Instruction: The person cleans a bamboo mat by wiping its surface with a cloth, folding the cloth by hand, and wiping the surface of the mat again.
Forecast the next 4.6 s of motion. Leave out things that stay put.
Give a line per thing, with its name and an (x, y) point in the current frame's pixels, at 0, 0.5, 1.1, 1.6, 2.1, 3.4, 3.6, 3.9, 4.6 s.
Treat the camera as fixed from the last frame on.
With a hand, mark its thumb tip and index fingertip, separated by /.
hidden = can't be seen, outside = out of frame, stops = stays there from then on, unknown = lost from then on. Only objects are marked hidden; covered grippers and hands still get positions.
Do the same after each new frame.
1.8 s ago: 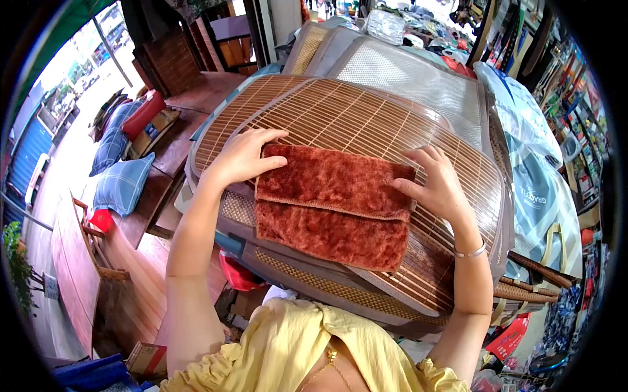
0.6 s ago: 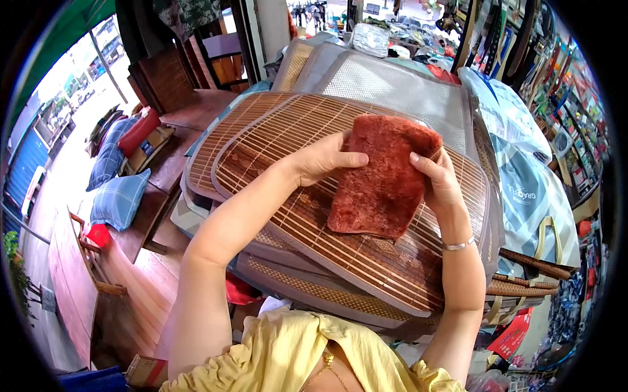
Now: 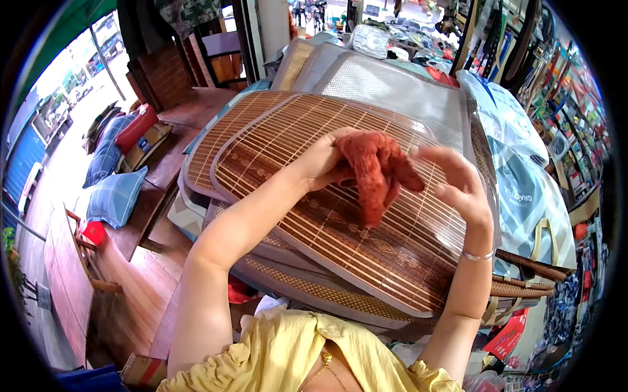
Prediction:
rust-red plush cloth: (375, 171) (423, 183) (419, 224) (433, 204) (464, 163) (472, 186) (437, 233) (444, 241) (424, 145)
left hand: (356, 129)/(374, 136) (393, 178)/(409, 143) (362, 186)/(369, 164) (339, 197)/(350, 164) (344, 198)/(354, 164) (370, 156)/(369, 134) (371, 144)/(366, 125) (369, 140)/(368, 124) (314, 116)/(312, 105)
right hand: (434, 199)/(420, 152) (429, 193)/(418, 164) (383, 251)/(394, 198) (411, 214)/(428, 178) (447, 160)/(464, 153) (462, 197)/(483, 172) (425, 256)/(448, 210) (431, 260)/(450, 218) (409, 147)/(424, 133)

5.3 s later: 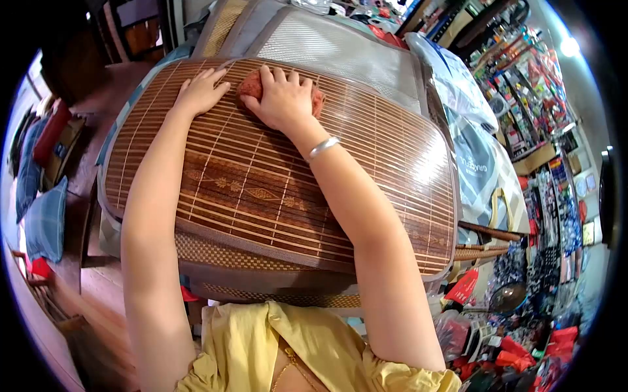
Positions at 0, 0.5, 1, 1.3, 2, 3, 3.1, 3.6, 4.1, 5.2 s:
rust-red plush cloth: (272, 94) (415, 114) (227, 69) (380, 98) (212, 106) (200, 140) (187, 160) (428, 143) (183, 196) (177, 227)
left hand: (228, 85)/(222, 69) (222, 89)/(212, 71) (204, 85)/(203, 77) (205, 83)/(206, 72) (203, 97)/(204, 77) (200, 88)/(201, 77) (198, 88)/(201, 76) (198, 88)/(204, 78) (198, 89)/(206, 79) (195, 100)/(204, 72)
right hand: (248, 99)/(269, 71) (402, 112)/(427, 106) (212, 77)/(236, 49) (363, 97)/(385, 89) (197, 116)/(214, 78) (188, 156)/(195, 107) (177, 185)/(168, 133) (415, 143)/(438, 131) (182, 222)/(153, 176) (195, 263)/(151, 240)

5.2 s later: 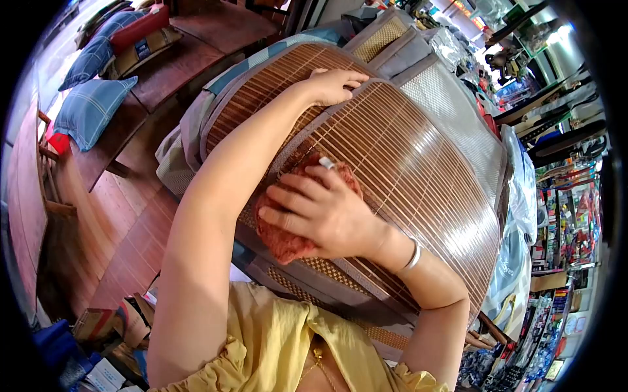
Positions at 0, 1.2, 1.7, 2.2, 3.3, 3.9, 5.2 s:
rust-red plush cloth: (299, 214) (456, 169) (457, 169) hidden (457, 169) (457, 170) (428, 300)
left hand: (345, 97)/(363, 76) (329, 141)/(335, 121) (326, 138)/(336, 121) (326, 140)/(335, 119) (330, 136)/(333, 122) (327, 135)/(334, 109) (435, 217)/(448, 200)
right hand: (293, 255)/(265, 213) (451, 175)/(467, 162) (452, 176)/(467, 162) unknown

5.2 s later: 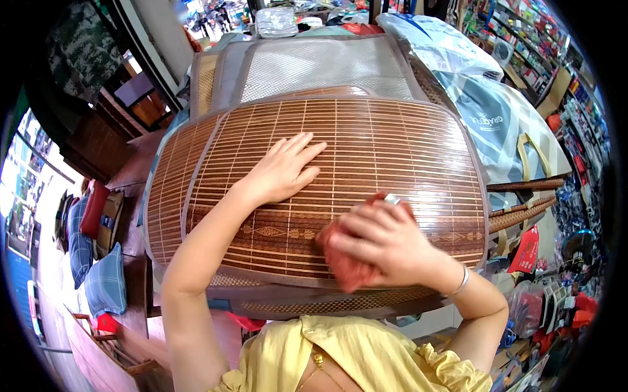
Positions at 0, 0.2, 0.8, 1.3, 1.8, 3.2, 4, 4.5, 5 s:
rust-red plush cloth: (358, 247) (436, 156) (361, 176) (386, 106) (405, 100) (358, 223) (410, 200) (370, 244) (397, 193)
left hand: (314, 168)/(320, 141) (321, 156)/(322, 133) (318, 157)/(321, 135) (319, 159)/(322, 136) (261, 142)/(260, 129) (239, 148)/(238, 133) (217, 155)/(214, 143) stops
right hand: (359, 272)/(336, 236) (429, 172)/(436, 138) (364, 200)/(349, 155) (379, 118)/(387, 89) (400, 110)/(410, 88) (355, 257)/(334, 209) (412, 218)/(410, 177) (356, 271)/(356, 231) (400, 213)/(397, 168)

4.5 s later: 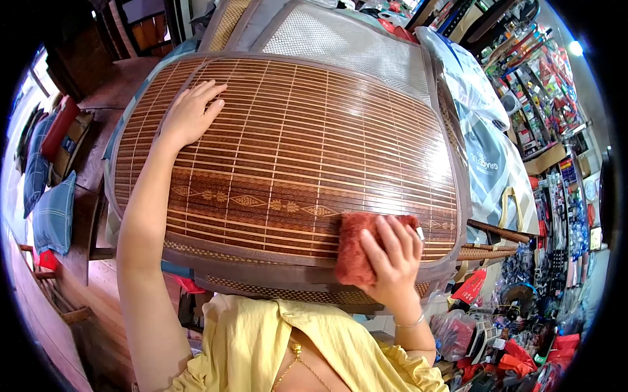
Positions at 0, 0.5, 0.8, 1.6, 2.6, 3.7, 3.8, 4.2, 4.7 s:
rust-red plush cloth: (371, 247) (405, 204) (345, 221) (278, 186) (322, 138) (398, 96) (426, 103) (298, 200) (425, 116)
right hand: (347, 269)/(363, 231) (399, 222)/(414, 182) (343, 241)/(338, 194) (278, 217)/(257, 164) (326, 161)/(316, 116) (392, 106)/(404, 84) (417, 109)/(432, 93) (300, 240)/(274, 189) (418, 125)/(433, 105)

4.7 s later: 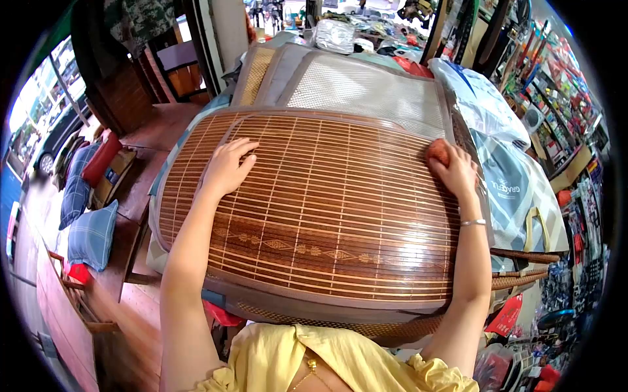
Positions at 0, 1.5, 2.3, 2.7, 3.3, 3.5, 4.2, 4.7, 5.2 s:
rust-red plush cloth: (439, 153) (414, 152) (409, 152) (342, 217) (418, 156) (339, 232) (407, 164) (394, 169) (364, 197)
left hand: (253, 156)/(254, 144) (252, 158)/(253, 145) (264, 130)/(262, 124) (270, 136)/(267, 127) (272, 138)/(269, 129) unknown
right hand: (432, 163)/(445, 141) (407, 165)/(419, 136) (404, 167)/(411, 138) (338, 247)/(324, 200) (412, 170)/(421, 141) (339, 266)/(319, 222) (401, 183)/(404, 151) (393, 186)/(392, 151) (367, 223)/(357, 180)

